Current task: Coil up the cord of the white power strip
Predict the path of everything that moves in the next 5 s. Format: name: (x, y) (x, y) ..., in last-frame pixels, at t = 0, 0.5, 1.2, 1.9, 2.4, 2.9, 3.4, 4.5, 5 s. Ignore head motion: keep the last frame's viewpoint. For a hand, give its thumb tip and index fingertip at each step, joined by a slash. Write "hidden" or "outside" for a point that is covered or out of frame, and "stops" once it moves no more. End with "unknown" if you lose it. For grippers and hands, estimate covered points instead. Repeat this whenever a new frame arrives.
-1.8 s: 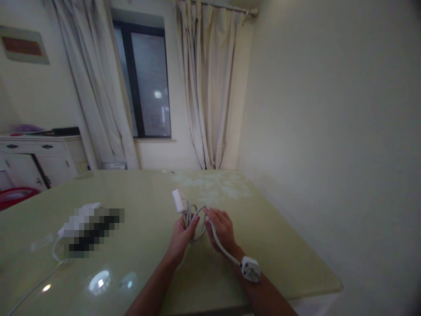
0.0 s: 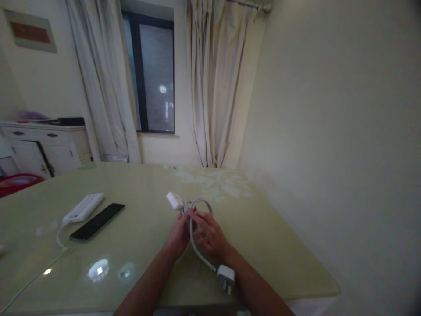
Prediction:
white power strip with cord: (174, 201) (161, 205) (170, 192) (218, 199) (224, 211) (229, 219) (236, 207) (245, 203) (245, 203)
left hand: (192, 210)/(193, 210) (180, 203)/(182, 205) (176, 199)/(178, 212) (223, 222)/(216, 223) (216, 218)/(216, 217) (197, 225)/(204, 204) (198, 220)/(202, 207) (193, 222)/(200, 217) (194, 220)/(201, 216)
right hand: (196, 234)/(190, 214) (186, 252)/(188, 214) (197, 225)/(196, 224) (214, 210)/(213, 207) (227, 206)/(223, 198) (199, 219)/(201, 212) (206, 209)/(208, 205) (195, 218)/(189, 210) (196, 217)/(190, 213)

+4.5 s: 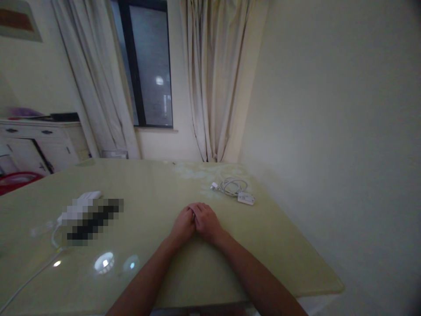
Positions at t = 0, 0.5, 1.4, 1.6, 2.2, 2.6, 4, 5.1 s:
white power strip with cord: (246, 199) (246, 199) (246, 199) (246, 199) (246, 199) (246, 199) (246, 200) (206, 233)
left hand: (194, 219)/(200, 213) (194, 216)/(201, 212) (195, 217)/(201, 214) (194, 218)/(201, 213) (196, 220)/(201, 217) (196, 220)/(201, 217) (198, 216)/(203, 216) (187, 201)/(187, 195)
right hand: (195, 215)/(189, 207) (197, 213)/(190, 210) (198, 213)/(190, 210) (199, 213)/(191, 211) (197, 214)/(190, 212) (198, 214)/(191, 213) (224, 190)/(226, 190) (202, 191)/(201, 198)

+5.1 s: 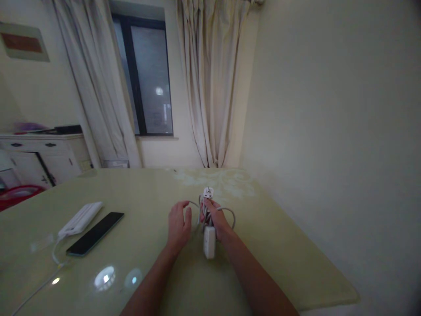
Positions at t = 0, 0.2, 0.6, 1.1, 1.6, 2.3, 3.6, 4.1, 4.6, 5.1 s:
white power strip with cord: (209, 241) (210, 242) (207, 242) (205, 240) (203, 241) (209, 236) (228, 222) stops
left hand: (189, 208)/(189, 202) (190, 207)/(181, 197) (202, 216)/(207, 210) (198, 212)/(199, 207) (196, 213)/(194, 213) (170, 202)/(176, 208) (160, 199)/(167, 201) (171, 202)/(175, 214) (162, 207)/(162, 208) (165, 213)/(162, 207)
right hand: (204, 197)/(203, 205) (212, 198)/(209, 205) (204, 204)/(204, 207) (202, 205)/(199, 209) (198, 210)/(198, 208) (209, 202)/(209, 211) (233, 193)/(230, 206) (230, 195)/(231, 203) (233, 193)/(230, 199) (227, 196)/(227, 201)

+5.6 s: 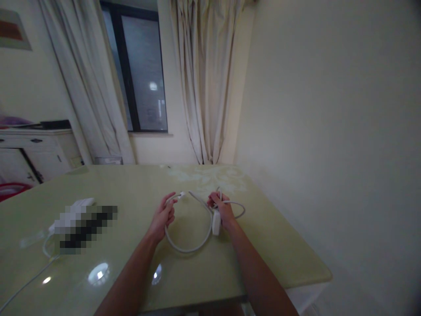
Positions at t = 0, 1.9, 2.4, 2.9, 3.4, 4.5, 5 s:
white power strip with cord: (216, 221) (222, 222) (252, 239) (278, 245) (253, 224) (311, 142) (292, 138)
right hand: (211, 194)/(210, 198) (220, 194)/(220, 198) (235, 219)/(227, 215) (243, 253)/(233, 253) (222, 189)/(221, 186) unknown

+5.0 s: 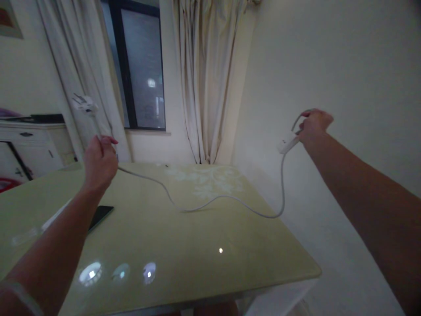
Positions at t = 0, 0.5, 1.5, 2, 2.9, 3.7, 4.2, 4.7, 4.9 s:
white power strip with cord: (289, 142) (240, 159) (211, 216) (203, 193) (190, 198) (168, 197) (161, 225) (161, 235) (155, 228)
left hand: (103, 133)/(111, 139) (149, 169)/(148, 169) (169, 201)/(172, 208) (167, 202)/(170, 208) (197, 212)/(199, 216) (190, 206)/(188, 193) (193, 214)/(191, 199) (193, 215)/(194, 207) (190, 209)/(189, 205)
right hand: (317, 109)/(303, 106) (263, 142)/(263, 138) (216, 197)/(222, 181) (205, 201)/(208, 210) (197, 208)/(192, 214) (196, 207)/(193, 220) (197, 204)/(199, 213) (196, 206)/(196, 209) (193, 210)/(194, 209)

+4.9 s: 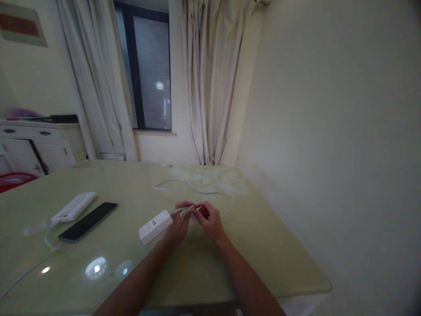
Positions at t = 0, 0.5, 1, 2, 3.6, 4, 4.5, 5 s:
white power strip with cord: (156, 226) (160, 198) (169, 197) (155, 202) (82, 142) (168, 165) (195, 181) (203, 199)
left hand: (190, 209)/(190, 205) (184, 200)/(182, 200) (184, 200)/(192, 202) (177, 196)/(182, 200) unknown
right hand: (194, 210)/(195, 209) (196, 210)/(200, 213) (194, 210)/(193, 206) (201, 207)/(205, 213) (247, 152)/(248, 159) (209, 163)/(208, 166) (194, 210)/(191, 214) (192, 215)/(192, 217)

